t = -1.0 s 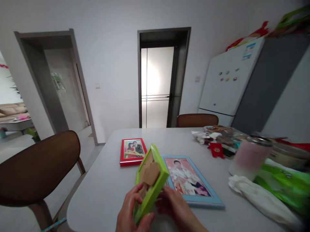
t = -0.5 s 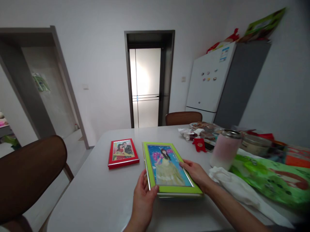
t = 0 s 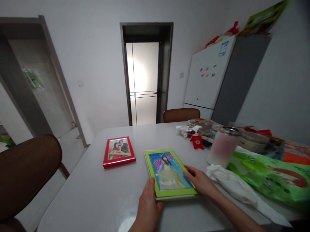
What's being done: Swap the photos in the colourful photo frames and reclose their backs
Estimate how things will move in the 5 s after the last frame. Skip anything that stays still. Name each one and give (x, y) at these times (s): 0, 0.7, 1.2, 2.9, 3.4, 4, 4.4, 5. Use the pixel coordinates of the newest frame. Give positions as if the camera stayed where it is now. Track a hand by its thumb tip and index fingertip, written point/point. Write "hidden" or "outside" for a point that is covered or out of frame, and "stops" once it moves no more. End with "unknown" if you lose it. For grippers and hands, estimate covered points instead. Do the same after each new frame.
lime green photo frame: (169, 172) (160, 158) stops
red photo frame (couple in red dress and dark suit): (119, 150) (118, 151) (117, 161) hidden hidden (130, 205) (128, 206) (127, 206)
brown backing board of the couple photo frame: hidden hidden hidden hidden hidden (127, 205) (124, 205) (120, 207)
photo of couple in red dress and dark suit: (119, 149) (117, 150) (117, 161) hidden hidden hidden hidden hidden
white cloth: (235, 187) (235, 187) (235, 187) hidden (213, 182) stops
left hand: (159, 204)/(155, 177) (115, 165)/(115, 163) (107, 171)/(109, 169) unknown
right hand: (183, 171)/(182, 164) (128, 164)/(125, 155) (116, 180)/(112, 175) unknown

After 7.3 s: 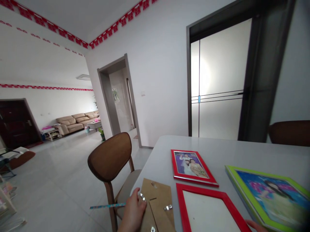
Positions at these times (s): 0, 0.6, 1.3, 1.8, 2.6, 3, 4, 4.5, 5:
red photo frame (couple in red dress and dark suit): hidden hidden outside (221, 227) stops
brown backing board of the couple photo frame: (156, 208) (154, 209) (154, 209) (154, 209) (154, 209) (154, 209) (159, 205) (163, 203) outside
photo of couple in red dress and dark suit: (211, 216) (195, 219) (179, 221) (179, 220) (216, 212) (219, 226) outside outside hidden

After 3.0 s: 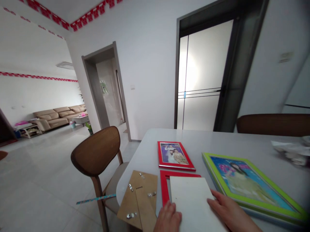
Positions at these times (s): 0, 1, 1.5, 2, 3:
red photo frame (couple in red dress and dark suit): (186, 203) (186, 203) (186, 203) (186, 203) (196, 208)
brown backing board of the couple photo frame: (139, 200) (143, 193) (147, 191) (197, 209) (195, 209)
photo of couple in red dress and dark suit: (194, 204) (191, 211) (196, 212) hidden hidden
right hand: (206, 199)/(196, 189) (202, 200)/(199, 189) (153, 218)/(149, 193) outside/(208, 219) (209, 215)/(202, 203)

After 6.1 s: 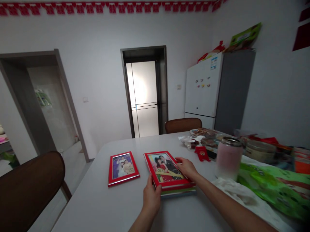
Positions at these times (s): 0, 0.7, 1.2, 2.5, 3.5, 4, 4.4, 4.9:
red photo frame (purple wedding picture): (123, 167) (126, 196) (117, 209) (126, 227) (124, 227) (126, 227) stops
brown backing board of the purple photo frame: hidden hidden hidden (112, 230) (107, 228) (110, 228) (108, 231) (109, 223)
purple wedding photo with cream printed back: (123, 166) (127, 195) (116, 208) hidden hidden hidden hidden hidden
left hand: (158, 185)/(153, 174) outside/(130, 217) outside/(123, 226) outside/(103, 218) outside/(104, 217) outside/(105, 216) outside/(104, 216) (109, 228)/(109, 216)
right hand: (176, 164)/(174, 160) (144, 212)/(140, 197) (144, 211)/(142, 194) (138, 208)/(136, 214) outside (117, 202)/(116, 198) (118, 214)/(117, 205) (127, 222)/(121, 208)

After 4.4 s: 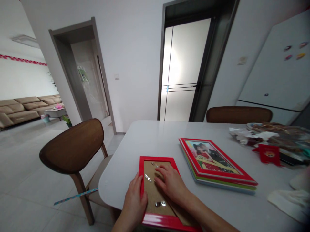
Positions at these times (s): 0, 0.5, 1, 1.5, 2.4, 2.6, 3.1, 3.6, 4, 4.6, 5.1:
red photo frame (purple wedding picture): (165, 191) (171, 193) (169, 189) (173, 189) stops
brown backing board of the purple photo frame: (162, 189) (169, 185) (125, 185) (122, 186) (122, 186) (122, 186) (122, 186) (122, 186) (122, 186) (122, 186) (119, 186)
purple wedding photo with cream printed back: hidden hidden (165, 186) (168, 183) (141, 183) (141, 184) (142, 182) (144, 169) (173, 184) (171, 184) (169, 183)
left hand: (143, 192)/(143, 175) (151, 185)/(148, 176) (113, 179)/(114, 182) (163, 207)/(158, 181) (127, 197)/(126, 185) (127, 198)/(126, 186) (138, 212)/(144, 187) (141, 179)/(139, 169) (154, 193)/(147, 176) (162, 211)/(163, 192) (143, 220)/(141, 189)
right hand: (157, 178)/(154, 171) (169, 188)/(162, 175) (185, 187)/(181, 174) (187, 180)/(188, 164) (188, 185)/(184, 173) (187, 186)/(184, 175) (157, 184)/(154, 167) (165, 171)/(164, 163) (184, 174)/(176, 163) (182, 173)/(173, 169) (178, 177)/(178, 174)

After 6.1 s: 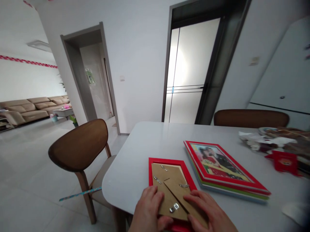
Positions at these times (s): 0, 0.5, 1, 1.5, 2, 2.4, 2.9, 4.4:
red photo frame (purple wedding picture): (173, 192) (174, 189) (174, 189) (175, 191) (174, 191) (174, 191) (172, 192) (242, 149)
left hand: (169, 224)/(164, 195) (169, 218)/(166, 202) (168, 231)/(166, 216) outside/(164, 220) (166, 229)/(165, 218) (164, 231)/(165, 219) outside/(164, 220) (210, 163)/(205, 162)
right hand: (189, 213)/(182, 198) (186, 206)/(180, 194) (187, 181)/(182, 183) (188, 186)/(186, 191) (178, 221)/(171, 221) (162, 184)/(156, 182) (162, 178)/(157, 177) (241, 151)/(234, 148)

